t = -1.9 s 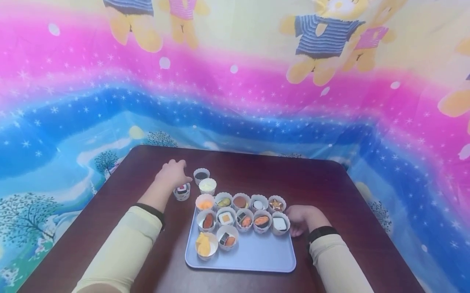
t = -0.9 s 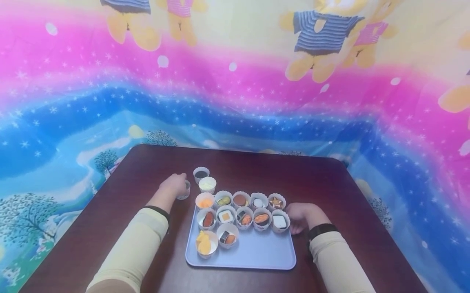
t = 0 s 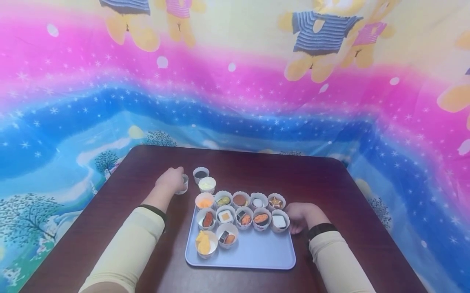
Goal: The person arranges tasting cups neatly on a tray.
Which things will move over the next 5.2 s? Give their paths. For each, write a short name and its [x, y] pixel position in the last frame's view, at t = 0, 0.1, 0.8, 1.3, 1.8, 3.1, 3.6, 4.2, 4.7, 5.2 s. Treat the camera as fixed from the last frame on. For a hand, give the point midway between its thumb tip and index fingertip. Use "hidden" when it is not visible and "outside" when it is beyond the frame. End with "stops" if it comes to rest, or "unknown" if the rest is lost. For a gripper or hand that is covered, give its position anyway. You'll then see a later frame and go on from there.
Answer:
paper cup with red-centered sushi roll: [181, 185] [181, 182] [202, 178] [239, 202] [253, 216] [253, 241] stops
left hand: [182, 179] [181, 177] [203, 176] [241, 201] [255, 219] [256, 239] [257, 239] [257, 232] [237, 193] [210, 168]

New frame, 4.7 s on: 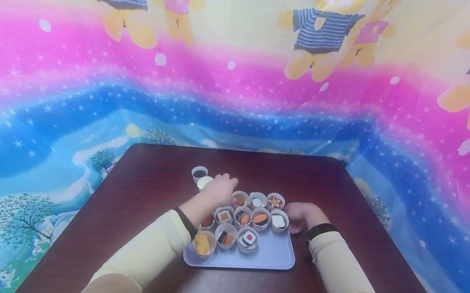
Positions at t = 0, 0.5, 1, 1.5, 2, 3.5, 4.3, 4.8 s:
paper cup with black food: [200, 173] [201, 173] [202, 173] [203, 173] hidden hidden hidden [263, 201]
paper cup with pale cream food: [204, 183] [204, 183] [204, 183] [204, 183] [208, 184] [215, 182] stops
left hand: [237, 193] [209, 168] [205, 166] [204, 170] [206, 167] [200, 169] [231, 174] [265, 205]

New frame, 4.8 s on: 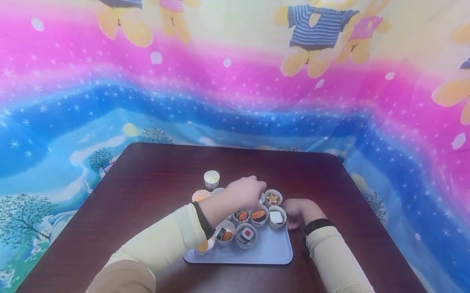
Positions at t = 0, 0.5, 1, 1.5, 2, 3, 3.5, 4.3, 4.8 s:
paper cup with black food: [260, 198] hidden hidden hidden hidden [266, 238] stops
left hand: [262, 201] [276, 218] [279, 239] [276, 244] [275, 245] [246, 178] [224, 169] [220, 174] [217, 173]

